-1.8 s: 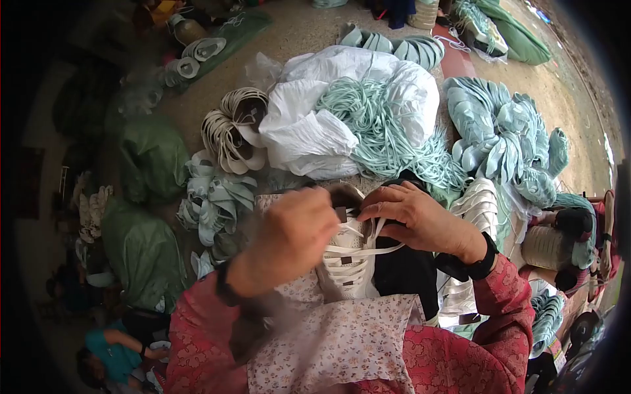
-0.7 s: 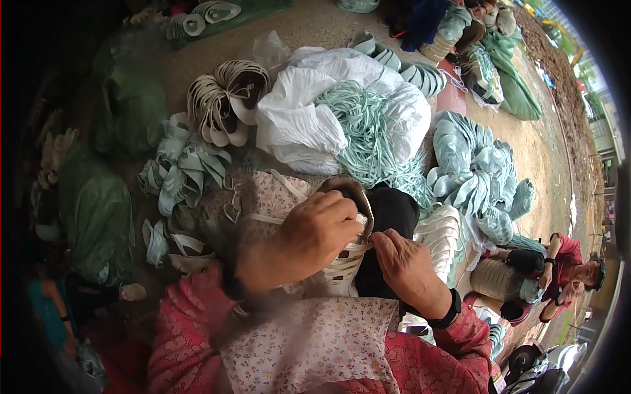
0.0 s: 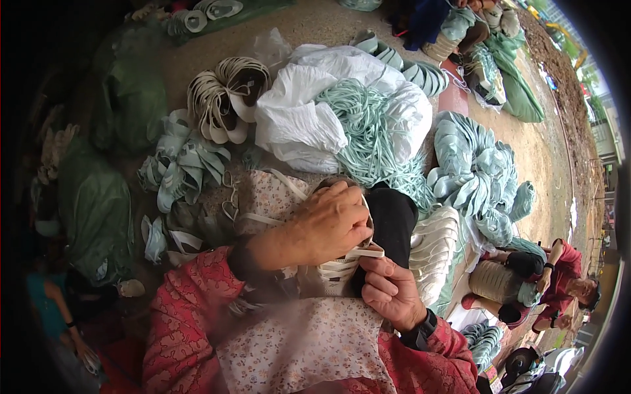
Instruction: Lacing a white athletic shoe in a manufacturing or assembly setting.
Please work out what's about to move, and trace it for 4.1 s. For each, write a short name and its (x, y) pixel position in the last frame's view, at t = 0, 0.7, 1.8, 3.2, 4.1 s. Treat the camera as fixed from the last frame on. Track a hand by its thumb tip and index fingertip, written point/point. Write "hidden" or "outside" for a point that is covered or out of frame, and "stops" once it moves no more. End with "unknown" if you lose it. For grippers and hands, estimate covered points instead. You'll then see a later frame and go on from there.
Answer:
stack of white shoe uppers: (335, 251) (331, 244) (331, 244) (328, 262) (328, 259)
white shoelace: (355, 254) (332, 240) (326, 235) (316, 235) (306, 201)
left hand: (366, 231)/(357, 224) (267, 216)/(294, 210) (180, 194)/(194, 180) (303, 241)/(293, 242) (291, 234)/(284, 239)
right hand: (384, 262)/(384, 257) (398, 250)/(401, 230) (390, 244)/(398, 252) (330, 232)/(321, 224) (315, 231)/(313, 230)

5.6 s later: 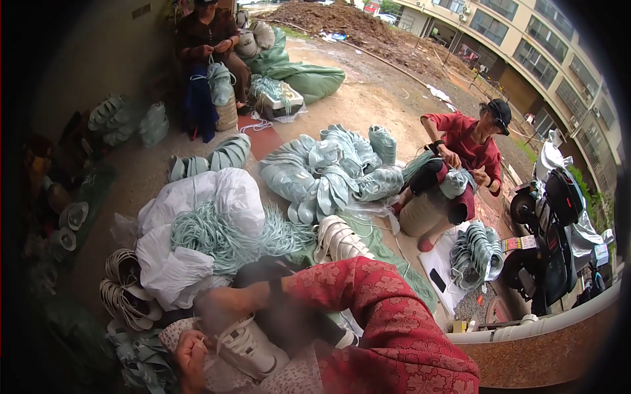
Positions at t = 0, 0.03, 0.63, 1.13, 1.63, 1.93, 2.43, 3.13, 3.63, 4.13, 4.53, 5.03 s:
stack of white shoe uppers: (246, 345) (247, 346) (247, 339) (242, 345) (246, 350) (241, 350) (241, 349) (246, 347) (244, 345) (241, 340) (248, 345) (234, 339)
white shoelace: (235, 337) (235, 338) (238, 337) (234, 344) (231, 347) (229, 349) (233, 346) (222, 339) (217, 331) (229, 336) (228, 333) (229, 339)
left hand: (202, 342)/(206, 352) (201, 344)/(205, 353) (215, 340)/(214, 342) (215, 344)/(214, 347) (210, 351)/(211, 357) (209, 346)/(212, 355) (211, 346)/(216, 354) (212, 348)/(215, 354) (217, 351)/(211, 347) (223, 354)/(212, 342) (219, 337)/(212, 334) (211, 349)/(212, 349)
right hand: (216, 329)/(215, 331) (217, 329)/(216, 331) (237, 328)/(222, 323) (233, 334)/(219, 329) (226, 339)/(222, 337) (224, 339)/(218, 334) (224, 339)/(219, 335) (223, 335)/(223, 331) (229, 334)/(213, 333) (233, 324)/(221, 324) (238, 330)/(229, 327) (242, 315)/(237, 312)

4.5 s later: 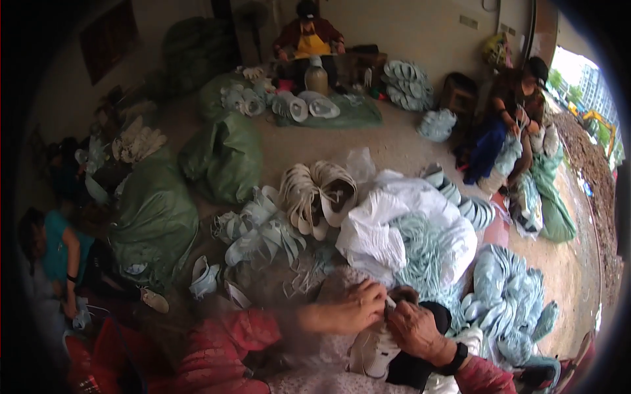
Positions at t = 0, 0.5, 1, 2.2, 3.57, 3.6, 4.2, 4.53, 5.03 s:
stack of white shoe uppers: (380, 340) (386, 329) (393, 328) (393, 329) (390, 333) stops
white shoelace: (386, 320) (392, 328) (393, 327) (397, 329) (398, 328) (396, 327) (395, 327) (399, 326) (391, 326)
left hand: (377, 315)/(377, 308) (369, 317)/(363, 315) (376, 336)/(381, 320) (367, 327)/(365, 323) (405, 319)/(407, 312) (405, 318)/(407, 311) (404, 325)/(406, 317) (407, 323)/(406, 316) (401, 309)/(399, 305)
right hand: (392, 326)/(392, 319) (423, 327)/(425, 323) (457, 328)/(456, 326) (430, 322)/(425, 334) (416, 335)/(418, 327) (417, 334)/(419, 326) (418, 333)/(424, 330) (422, 331)/(426, 324) (418, 340)/(421, 334)

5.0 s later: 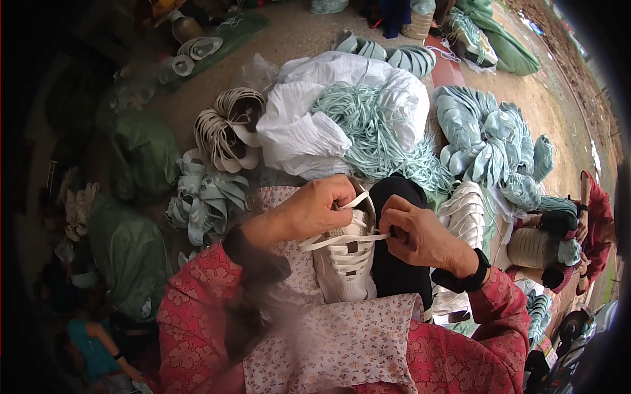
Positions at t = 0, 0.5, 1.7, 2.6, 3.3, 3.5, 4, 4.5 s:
stack of white shoe uppers: (344, 246) (344, 247) (344, 249) (347, 249) (350, 251) (348, 248) (354, 239) (357, 235)
white shoelace: (347, 238) (349, 239) (363, 225) (363, 230) (348, 226) (341, 218) (351, 222) (330, 214)
left hand: (349, 214)/(344, 209) (360, 219)/(349, 211) (348, 210)/(347, 202) (349, 218)/(346, 219) (292, 134)/(287, 152) (299, 127)/(293, 140) (316, 154)/(306, 162) (314, 156)/(306, 165)
right hand: (392, 243)/(390, 235) (378, 247)/(401, 234) (372, 224)/(376, 208) (368, 232)/(373, 223) (371, 231)/(383, 233) (369, 228)/(380, 227) (374, 251)/(382, 255) (382, 209)/(379, 192)

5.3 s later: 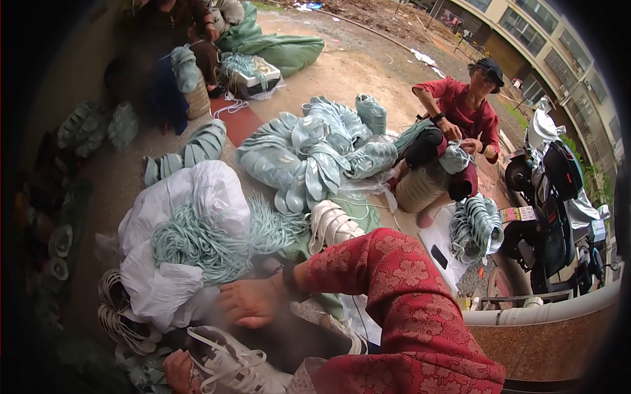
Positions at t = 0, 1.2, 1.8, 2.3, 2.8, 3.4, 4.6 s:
stack of white shoe uppers: (232, 364) (232, 364) (232, 364) (232, 364) (232, 364) (232, 364) (243, 373)
white shoelace: (227, 364) (227, 364) (227, 364) (227, 364) (227, 364) (227, 364) (236, 383)
left hand: (200, 375)/(193, 359) (195, 379)/(189, 362) (197, 379)/(192, 362) (197, 380)/(192, 363) (194, 379)/(190, 362) (192, 376)/(180, 359) (220, 373)/(204, 364)
right hand: (244, 326)/(230, 324) (237, 319)/(225, 320) (237, 319)/(227, 316) (237, 318)/(227, 317) (236, 317)/(227, 314) (238, 314)/(226, 312) (241, 299)/(229, 293)

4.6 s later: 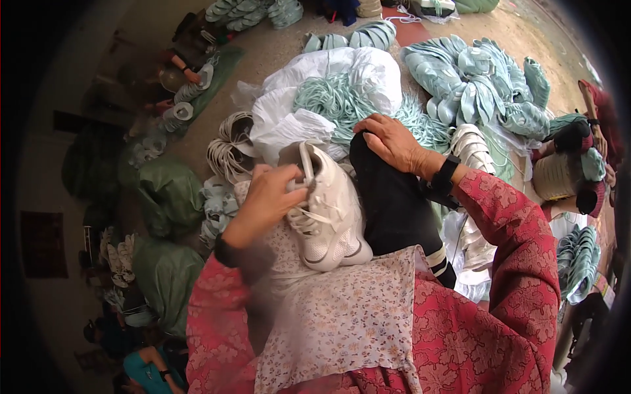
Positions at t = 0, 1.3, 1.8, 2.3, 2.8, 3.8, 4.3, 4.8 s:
stack of white shoe uppers: (323, 209) (296, 210) (331, 209) (331, 205) (279, 210) (389, 133) (477, 181) (458, 188)
white shoelace: (310, 212) hidden (309, 212) (296, 215) hidden hidden (454, 176) (447, 167)
left hand: (303, 192)/(294, 178) (261, 210)/(265, 179) (304, 198)/(298, 171) (281, 187)/(283, 179) (214, 208)/(230, 185) (339, 188)/(262, 113) (380, 137)/(409, 113) (384, 194)/(413, 173)
right hand: (368, 138)/(358, 131) (428, 130)/(416, 119) (379, 196)/(371, 191) (390, 206)/(372, 203) (309, 243)/(295, 229) (418, 247)/(413, 169) (533, 190)/(533, 198) (375, 145)/(376, 126)

